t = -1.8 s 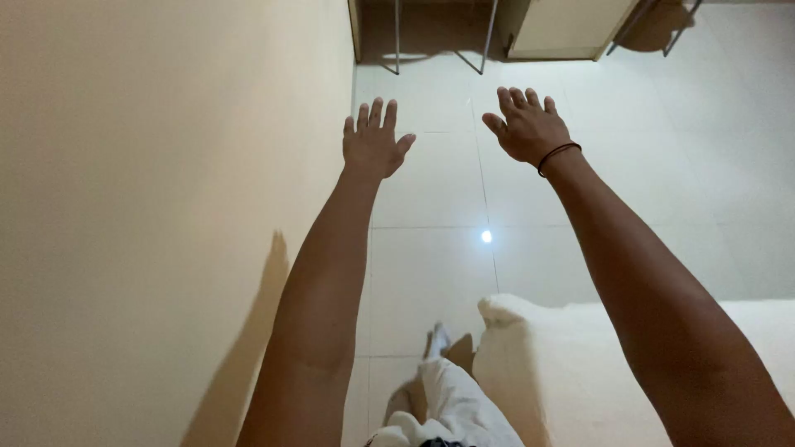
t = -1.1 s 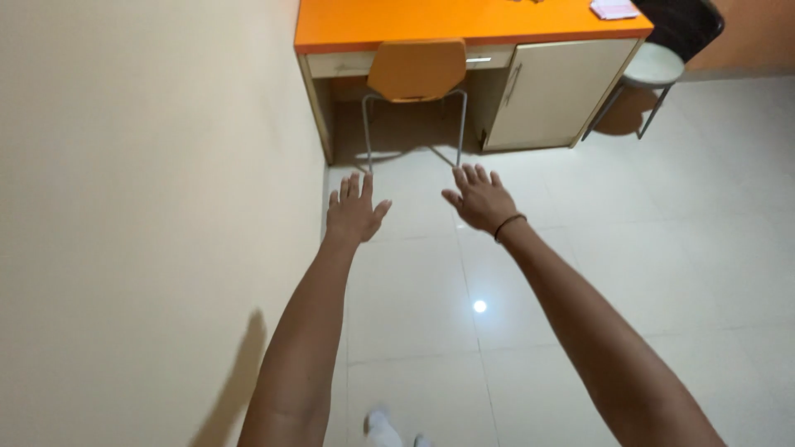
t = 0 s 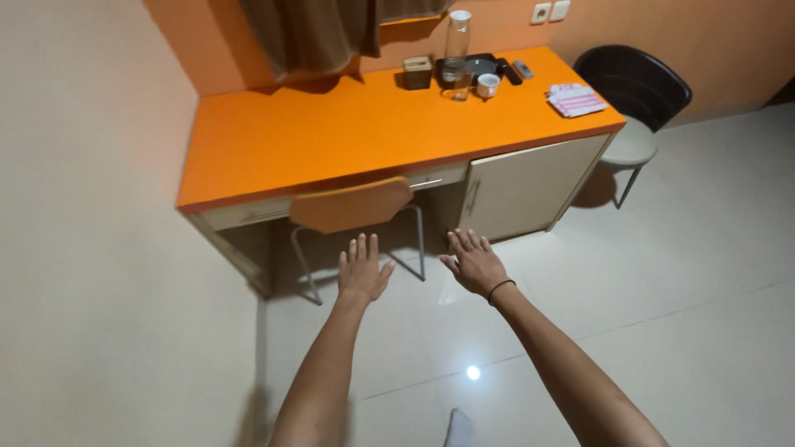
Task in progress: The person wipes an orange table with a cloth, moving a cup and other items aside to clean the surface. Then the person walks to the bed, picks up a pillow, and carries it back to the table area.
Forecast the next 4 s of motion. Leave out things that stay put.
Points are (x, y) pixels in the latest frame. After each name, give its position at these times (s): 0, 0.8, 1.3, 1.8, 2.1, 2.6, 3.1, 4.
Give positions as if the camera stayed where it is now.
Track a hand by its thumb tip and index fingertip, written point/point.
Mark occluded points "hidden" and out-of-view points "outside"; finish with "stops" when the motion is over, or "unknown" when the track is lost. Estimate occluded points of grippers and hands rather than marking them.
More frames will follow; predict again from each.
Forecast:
pink and white striped cloth: (576, 101) (576, 101) (576, 101) (569, 101) (565, 104) (563, 96) (559, 85) (561, 88)
left hand: (393, 262)/(374, 236) (455, 137)/(442, 120) (490, 108)/(477, 94) (552, 88)/(536, 79) (573, 88)/(560, 77) (577, 77)/(567, 63) (571, 67)/(561, 54) (574, 72)/(568, 60)
right hand: (443, 257)/(453, 232) (497, 128)/(504, 117) (526, 91)/(532, 82) (569, 85)/(568, 77) (576, 84)/(575, 75) (575, 79)/(573, 72) (570, 66)/(568, 59) (573, 76)/(572, 68)

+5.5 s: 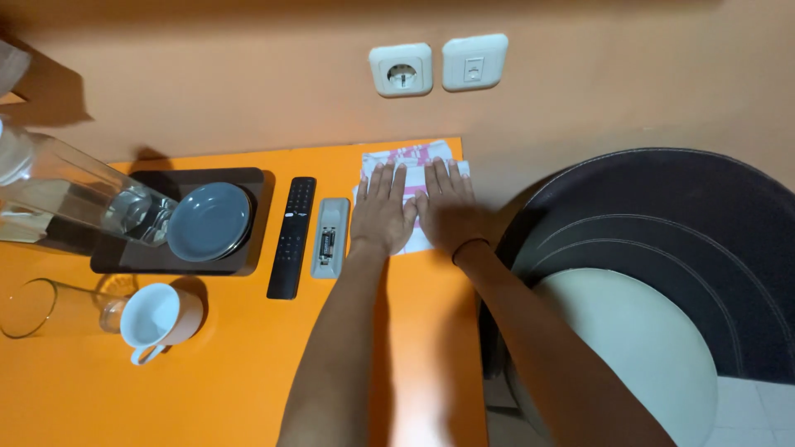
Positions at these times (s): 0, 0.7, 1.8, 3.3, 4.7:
pink and white striped cloth: (414, 196) (413, 211) (411, 175) (418, 265) (418, 166)
left hand: (413, 200)/(399, 167) (409, 216)/(396, 182) (408, 177)/(398, 143) (414, 271)/(401, 231) (417, 168)/(406, 137)
right hand: (421, 199)/(432, 167) (420, 212)/(432, 179) (417, 172)/(426, 141) (427, 265)/(438, 227) (425, 165)/(434, 136)

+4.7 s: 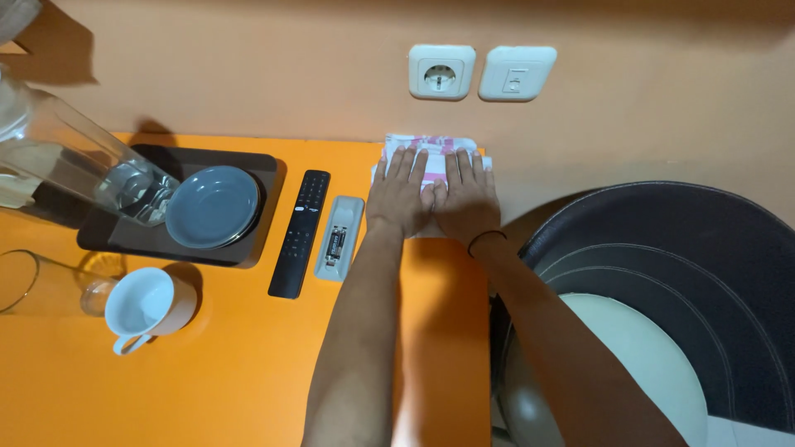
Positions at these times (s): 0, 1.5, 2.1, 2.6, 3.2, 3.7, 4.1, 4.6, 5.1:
pink and white striped cloth: (432, 185) (407, 408) (406, 365) (416, 275) (412, 277) (339, 416) outside (261, 416) (232, 387)
left hand: (431, 188)/(422, 152) (403, 425)/(396, 365) (400, 375)/(390, 324) (413, 279)/(403, 236) (408, 284)/(400, 240) (331, 429)/(324, 368) outside/(244, 432) (248, 432)/(240, 373) (213, 399)/(202, 348)
right hand: (440, 186)/(453, 155) (423, 410)/(447, 363) (414, 366)/(436, 322) (425, 274)/(443, 239) (421, 278)/(443, 241) (348, 423)/(377, 370) outside/(297, 436) (273, 419)/(304, 367) (246, 382)/(273, 335)

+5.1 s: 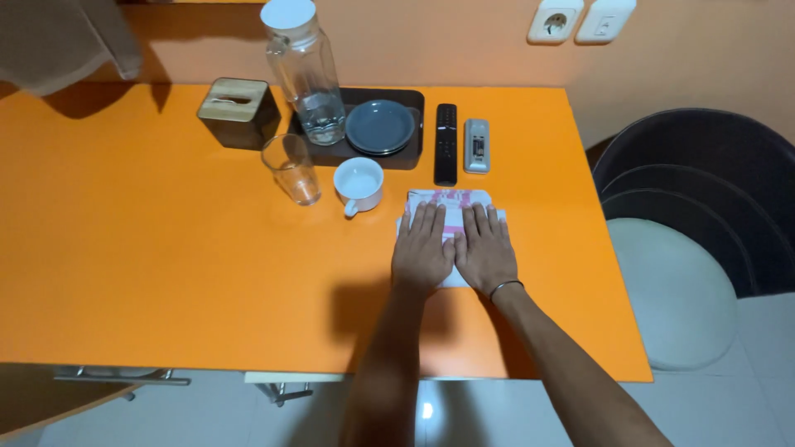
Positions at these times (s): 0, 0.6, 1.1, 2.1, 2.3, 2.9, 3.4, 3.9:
pink and white striped cloth: (452, 237) (373, 295) (321, 270) (278, 308) (270, 313) (269, 288) (282, 255) (274, 268)
left hand: (448, 239)/(438, 205) (367, 302)/(357, 262) (314, 278)/(306, 239) (274, 311)/(269, 270) (267, 320)/(262, 277) (266, 290)/(262, 253) (281, 256)/(277, 220) (272, 270)/(269, 235)
right hand: (460, 234)/(470, 207) (381, 295)/(396, 259) (330, 270)/(345, 238) (288, 308)/(309, 271) (280, 315)/(300, 280) (277, 288)/(297, 256) (289, 252)/(309, 222) (283, 267)/(304, 237)

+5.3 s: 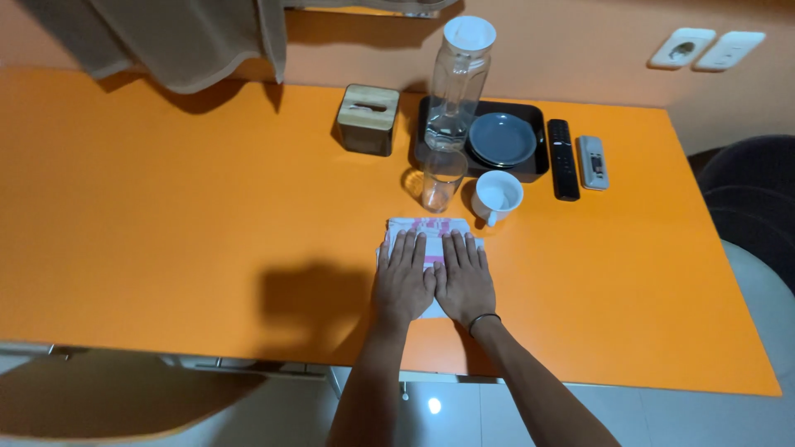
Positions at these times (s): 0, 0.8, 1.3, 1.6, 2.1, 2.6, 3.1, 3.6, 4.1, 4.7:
pink and white striped cloth: (431, 266) (432, 287) (439, 295) (432, 272) (451, 266) (531, 313) (517, 301) (480, 279) (515, 294) (561, 313)
left hand: (428, 270)/(417, 236) (434, 290)/(411, 262) (439, 299)/(413, 274) (433, 273)/(408, 256) (456, 270)/(427, 253) (539, 317)/(507, 302) (522, 302)/(489, 292) (487, 280)/(454, 273) (522, 296)/(489, 290) (568, 316)/(534, 311)
right hand: (439, 267)/(449, 238) (441, 286)/(441, 253) (445, 291)/(441, 257) (436, 267)/(426, 238) (461, 262)/(448, 236) (540, 309)/(522, 283) (525, 295)/(506, 271) (488, 273)/(468, 252) (523, 289)/(501, 267) (573, 309)/(547, 286)

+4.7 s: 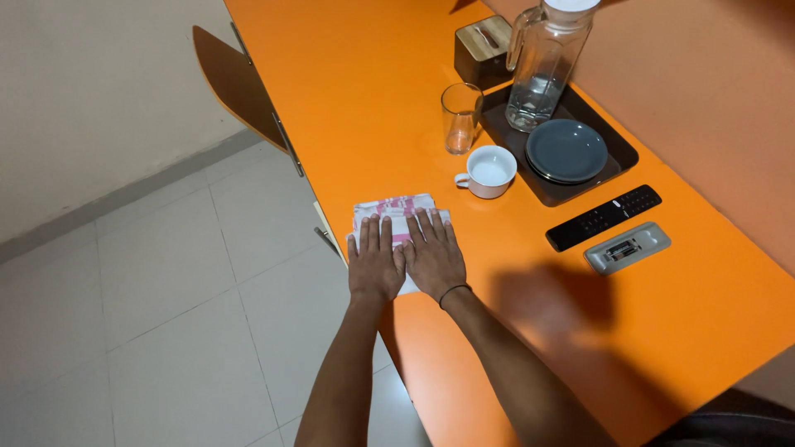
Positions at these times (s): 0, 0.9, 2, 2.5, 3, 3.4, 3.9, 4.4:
pink and white striped cloth: (400, 243) (401, 235) (431, 306) (428, 268) (437, 257) (446, 276) (476, 308) (493, 316)
left hand: (400, 248)/(385, 221) (400, 241)/(384, 215) (430, 312)/(413, 278) (425, 276)/(411, 245) (437, 263)/(420, 234) (450, 291)/(428, 252) (499, 373)/(463, 296) (516, 385)/(479, 306)
right hand: (406, 245)/(414, 218) (407, 237)/(414, 211) (440, 309)/(447, 276) (436, 271)/(444, 242) (445, 257)/(453, 230) (456, 277)/(458, 247) (485, 310)/(489, 278) (501, 322)/(509, 287)

